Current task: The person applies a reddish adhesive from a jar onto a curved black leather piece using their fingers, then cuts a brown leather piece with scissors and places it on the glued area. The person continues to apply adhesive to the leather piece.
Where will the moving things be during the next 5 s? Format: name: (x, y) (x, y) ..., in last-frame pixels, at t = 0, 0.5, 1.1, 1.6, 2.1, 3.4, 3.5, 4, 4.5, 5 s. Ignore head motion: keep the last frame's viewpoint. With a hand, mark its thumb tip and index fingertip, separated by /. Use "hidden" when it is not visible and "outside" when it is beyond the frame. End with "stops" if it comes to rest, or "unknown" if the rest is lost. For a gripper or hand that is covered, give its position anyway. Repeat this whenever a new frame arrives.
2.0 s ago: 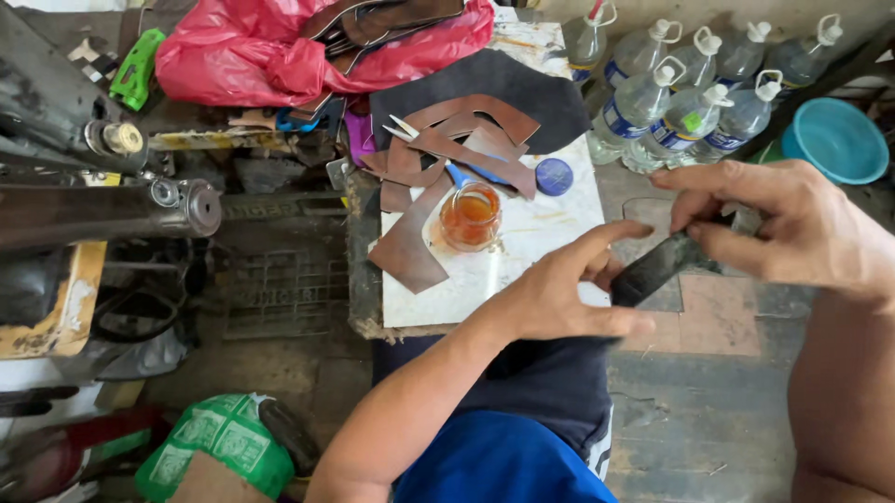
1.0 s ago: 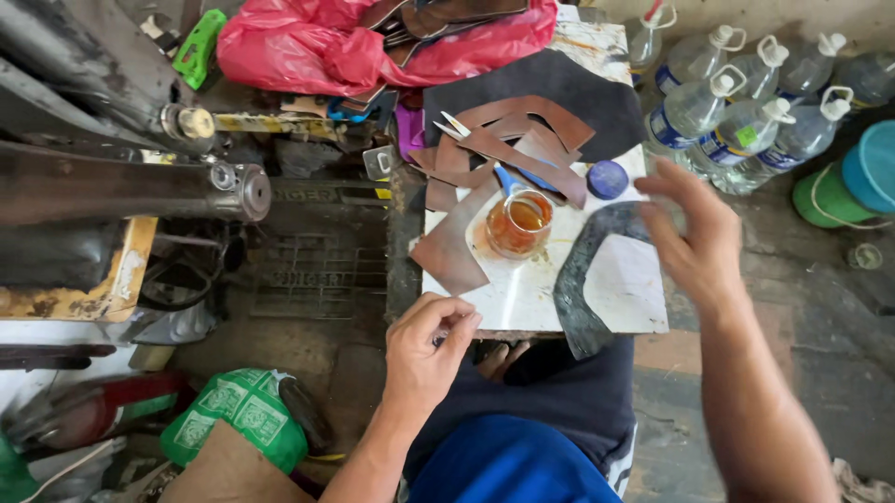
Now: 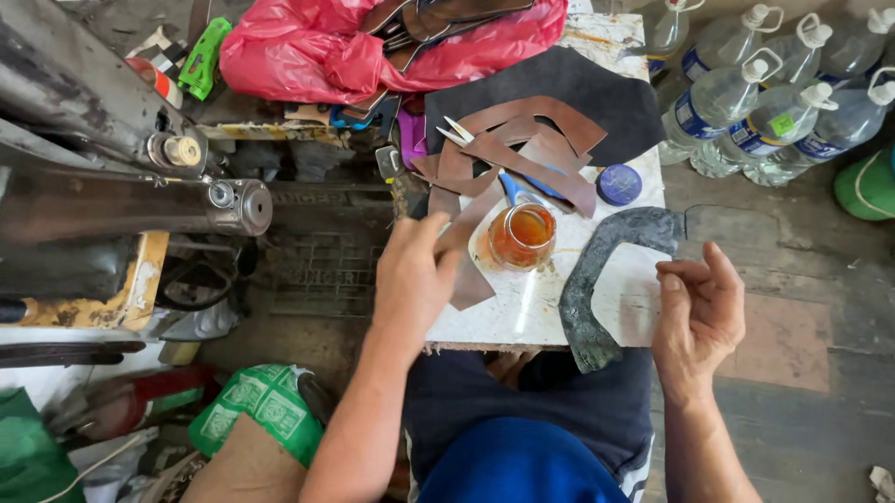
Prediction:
round blue jar lid: (618, 184) (618, 184) (629, 175) (522, 236) (521, 232) (517, 224) stops
glass jar of reddish adhesive: (522, 236) (522, 236) (522, 247) (511, 255) (511, 251) (506, 241) stops
blue-handled scissors: (496, 166) (496, 166) (496, 166) (496, 166) (496, 166) (496, 166) (503, 167) (513, 161) (516, 165) (638, 168)
curved brown leather piece: (459, 240) (459, 240) (459, 240) (459, 240) (459, 240) (459, 240) (462, 244) (460, 224) (312, 279) (480, 390)
left hand: (454, 253)/(447, 217) (446, 261)/(444, 227) (546, 282)/(521, 209) (546, 271)/(521, 209) (532, 271)/(521, 203) (451, 228)/(449, 204) (463, 252)/(448, 224) (455, 241)/(457, 221) (285, 241)/(251, 168) (407, 344)/(435, 286)
right hand: (675, 279)/(710, 247) (660, 262)/(695, 220) (617, 191)/(627, 125) (521, 264)/(509, 201) (508, 255)/(530, 200) (542, 209)/(550, 163) (550, 207)/(544, 148) (560, 177)/(556, 166) (547, 175)/(531, 144) (656, 204)/(642, 139)

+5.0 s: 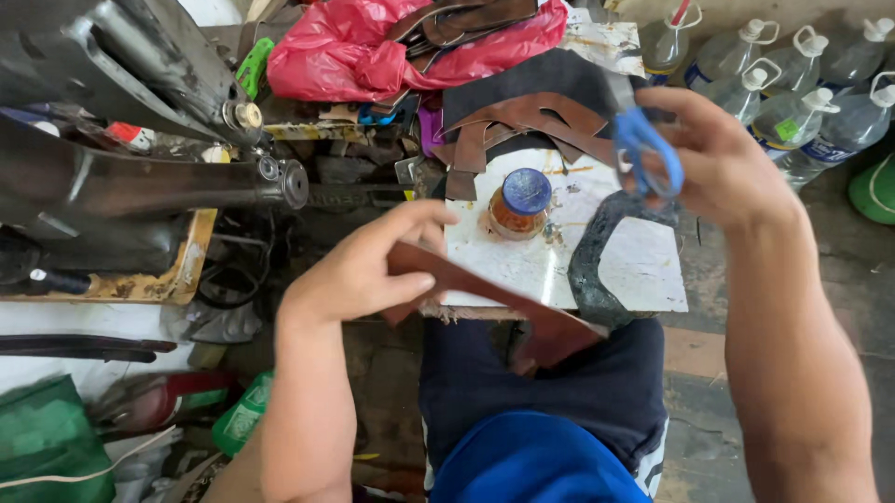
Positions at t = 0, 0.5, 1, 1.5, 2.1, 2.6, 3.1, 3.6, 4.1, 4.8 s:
blue-handled scissors: (632, 129) (564, 279) (509, 248) (547, 396) (528, 396) stops
curved brown leather piece: (496, 293) (495, 302) (473, 326) (454, 315) (469, 322) (464, 324) (463, 326) (467, 330) (468, 333) (474, 342)
left hand: (432, 279)/(456, 223) (485, 311)/(497, 231) (513, 363)/(509, 364) (476, 337)/(465, 347) (492, 348)/(485, 356) (490, 348)/(485, 355) (487, 350)/(486, 353) (489, 356)/(497, 360) (493, 360)/(495, 370) (504, 371)/(502, 384)
right hand: (650, 159)/(635, 105) (518, 344)/(534, 279) (474, 316)/(481, 238) (554, 436)/(528, 400) (528, 434)/(507, 392) (521, 435)/(508, 398) (519, 440)/(512, 401) (513, 439)/(509, 412) (515, 440)/(513, 399) (514, 436)/(508, 409)

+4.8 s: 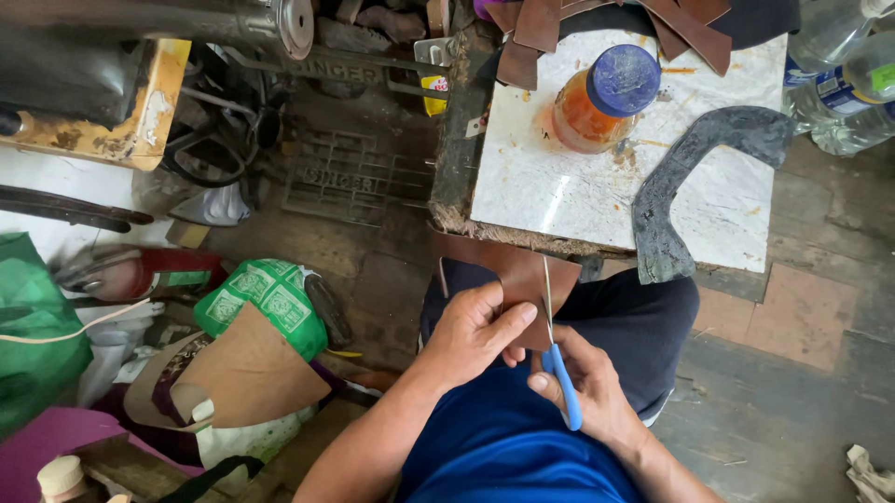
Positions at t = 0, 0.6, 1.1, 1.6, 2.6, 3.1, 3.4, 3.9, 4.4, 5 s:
blue-handled scissors: (552, 344) (556, 346) (558, 348) (560, 346) (568, 342) (571, 345) (570, 342) (572, 350) (563, 349) (565, 349)
curved brown leather piece: (517, 274) (518, 276) (519, 283) (518, 279) (511, 276) (510, 276) (505, 275) (504, 269) (504, 255) (522, 254)
left hand: (534, 309)/(528, 322) (518, 295)/(500, 275) (530, 297)/(503, 238) (532, 294)/(515, 270) (544, 308)/(519, 302) (547, 319)/(532, 325) (545, 326)/(507, 344) (510, 286)/(482, 290) (530, 295)/(499, 288) (540, 299)/(517, 269)
right hand: (534, 380)/(527, 348) (534, 382)/(540, 342) (534, 382)/(535, 345) (538, 382)/(547, 347) (552, 386)/(593, 378) (554, 388)/(601, 390) (557, 393)/(583, 379) (555, 394)/(593, 389) (546, 395)/(564, 379) (549, 394)/(570, 375)

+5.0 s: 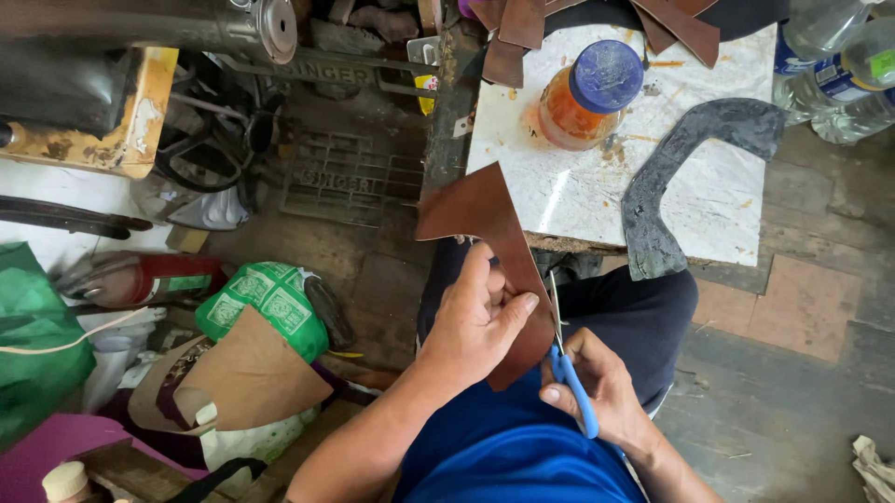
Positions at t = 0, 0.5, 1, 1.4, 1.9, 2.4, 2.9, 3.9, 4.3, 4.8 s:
blue-handled scissors: (559, 348) (560, 348) (562, 350) (562, 351) (559, 352) (568, 352) (579, 354) (579, 352) (580, 349) (587, 351)
curved brown leather piece: (513, 254) (520, 257) (529, 265) (532, 275) (533, 271) (544, 286) (557, 297) (564, 302) (567, 304) (573, 317)
left hand: (532, 299)/(508, 269) (537, 307)/(516, 272) (542, 317)/(526, 283) (542, 321)/(523, 292) (532, 290)/(514, 260) (546, 304)/(517, 301) (559, 318)/(537, 315) (566, 324)/(555, 331) (568, 330)/(549, 324) (555, 302)/(553, 320)
right hand: (544, 394)/(565, 374) (545, 392)/(564, 372) (544, 387)/(564, 364) (541, 384)/(566, 361) (536, 381)/(569, 369) (545, 382)/(569, 361) (545, 376)/(566, 360) (547, 367)/(581, 360) (544, 371)/(585, 365) (552, 383)/(578, 352)

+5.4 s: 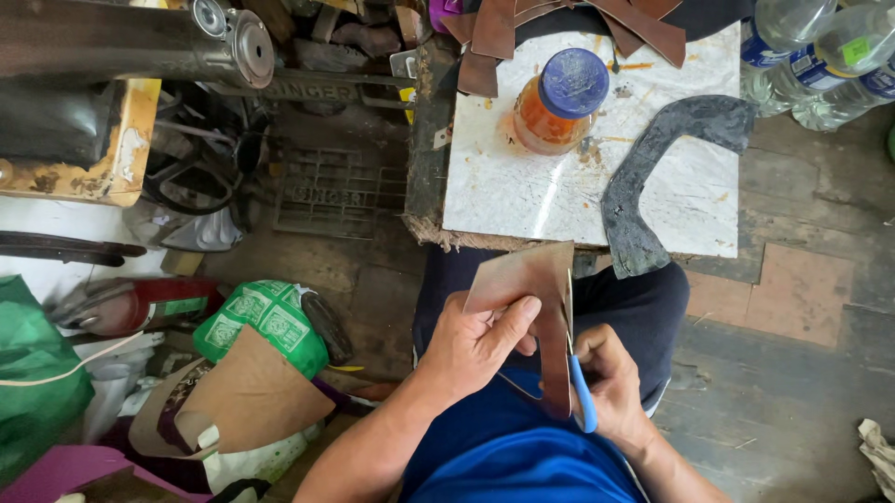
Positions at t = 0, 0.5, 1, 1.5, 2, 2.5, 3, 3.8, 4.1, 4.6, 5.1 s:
curved brown leather piece: (551, 321) (545, 325) (536, 320) (535, 322) (530, 323) (527, 324) (538, 325) (537, 342) (533, 347) (534, 354) (536, 363)
left hand: (533, 307)/(533, 330) (531, 314)/(518, 342) (528, 313)/(512, 350) (529, 323)/(512, 354) (527, 331)/(506, 364) (527, 338)/(501, 365) (529, 317)/(522, 325) (531, 321)/(512, 336) (531, 329)/(546, 322) (533, 335)/(543, 341) (546, 352)/(531, 358)
right hand: (551, 387)/(581, 364) (554, 386)/(579, 362) (551, 392)/(576, 361) (551, 398)/(574, 363) (553, 400)/(570, 365) (553, 398)/(582, 370) (550, 402)/(572, 370) (546, 397)/(582, 389) (544, 397)/(579, 392) (543, 397)/(588, 391) (550, 407)/(589, 399)

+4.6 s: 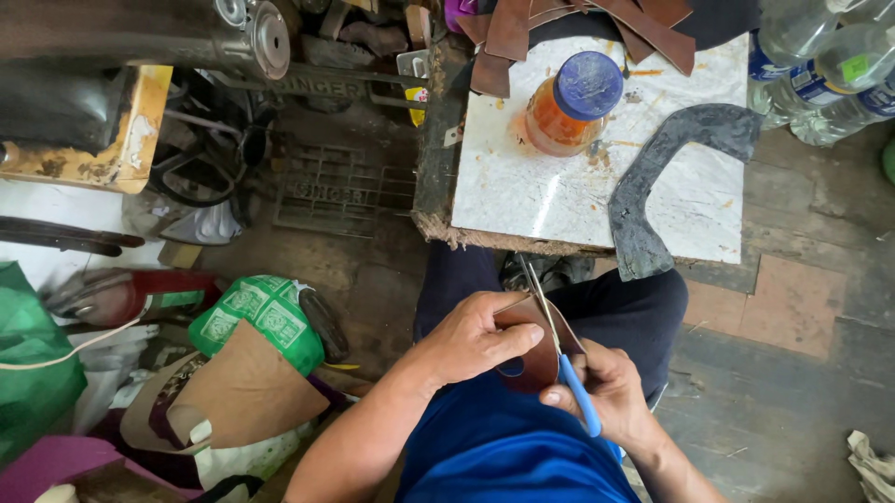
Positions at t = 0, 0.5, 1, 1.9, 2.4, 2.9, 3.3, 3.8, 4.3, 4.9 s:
blue-handled scissors: (559, 354) (569, 354) (665, 306) (689, 282) (704, 315) (722, 329) (775, 332) (708, 277) (726, 224) (601, 71)
curved brown leather piece: (538, 352) (541, 361) (614, 290) (625, 256) (646, 280) (663, 293) (716, 293) (658, 279) (559, 202) (550, 208)
thin brown leather offcut: hidden hidden hidden (435, 143) outside outside outside outside stops
left hand: (537, 333)/(548, 340) (551, 350)/(535, 356) (584, 275)/(606, 262) (419, 57)/(409, 21) outside outside outside (664, 254)/(657, 242) (477, 156)/(488, 152) (492, 177)/(489, 149)
right hand: (544, 396)/(589, 391) (552, 405)/(590, 398) (606, 341)/(632, 301) (636, 316)/(655, 274) (652, 342)/(672, 298) (662, 354)/(678, 316) (710, 354)/(728, 321) (661, 327)/(656, 295) (678, 276)/(687, 224) (616, 104)/(632, 68)

